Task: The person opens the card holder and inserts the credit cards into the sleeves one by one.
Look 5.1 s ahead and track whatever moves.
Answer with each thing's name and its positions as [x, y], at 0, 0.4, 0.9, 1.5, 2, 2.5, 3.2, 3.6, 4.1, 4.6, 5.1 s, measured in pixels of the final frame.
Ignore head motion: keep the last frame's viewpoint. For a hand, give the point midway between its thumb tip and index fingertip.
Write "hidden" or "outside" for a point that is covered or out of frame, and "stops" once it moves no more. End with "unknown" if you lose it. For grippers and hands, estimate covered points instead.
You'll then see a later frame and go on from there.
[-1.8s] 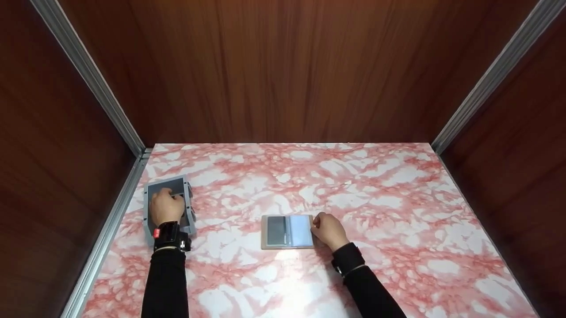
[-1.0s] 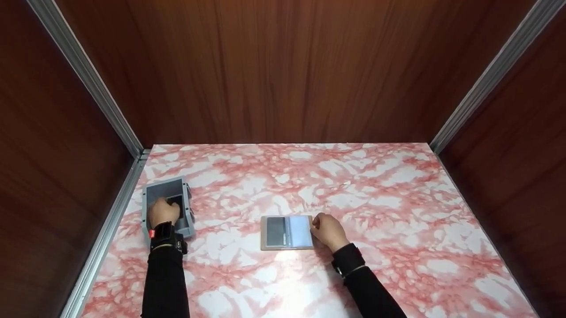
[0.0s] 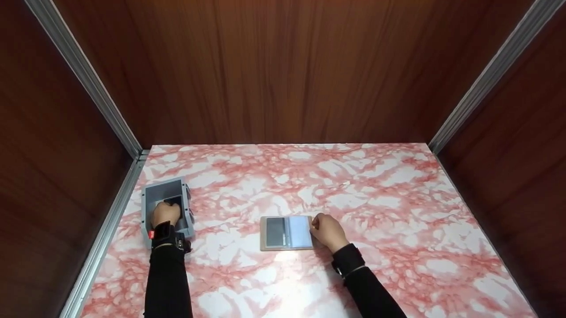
black credit card: [174, 202] [174, 202] [174, 202] [176, 203] [176, 203] [177, 202] [174, 200] [168, 194] [166, 183] [192, 177] [230, 193]
left hand: [178, 207] [180, 208] [177, 209] [177, 207] [177, 207] [179, 209] [173, 200] [165, 196] [164, 188] [189, 182] [226, 194]

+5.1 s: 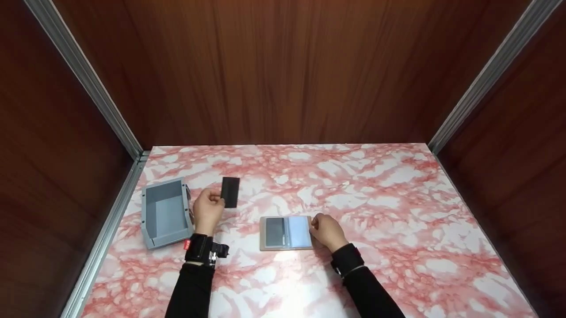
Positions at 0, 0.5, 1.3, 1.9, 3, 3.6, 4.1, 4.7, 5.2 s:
black credit card: [230, 193] [254, 207] [279, 225] [282, 230] [286, 232] [295, 231] [298, 231] stops
left hand: [226, 194] [251, 211] [275, 224] [279, 228] [283, 230] [290, 229] [294, 232] [290, 227] [272, 222]

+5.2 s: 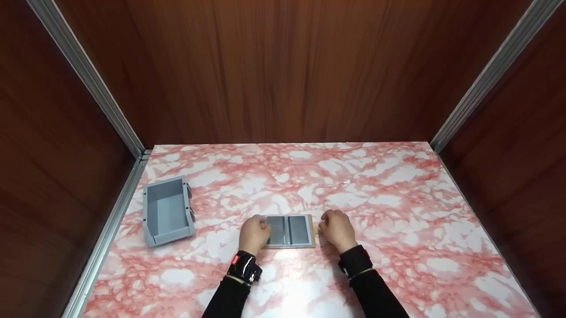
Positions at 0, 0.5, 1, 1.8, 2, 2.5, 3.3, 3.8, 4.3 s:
tan card holder with clear sleeves: [288, 231] [288, 231] [288, 232] [290, 231] [293, 230] [300, 228] stops
left hand: [272, 220] [261, 222] [264, 223] [270, 219] [279, 215] [299, 220] [303, 228] stops
right hand: [327, 219] [333, 222] [334, 224] [334, 225] [334, 225] [334, 225] [331, 222] [320, 219] [311, 224]

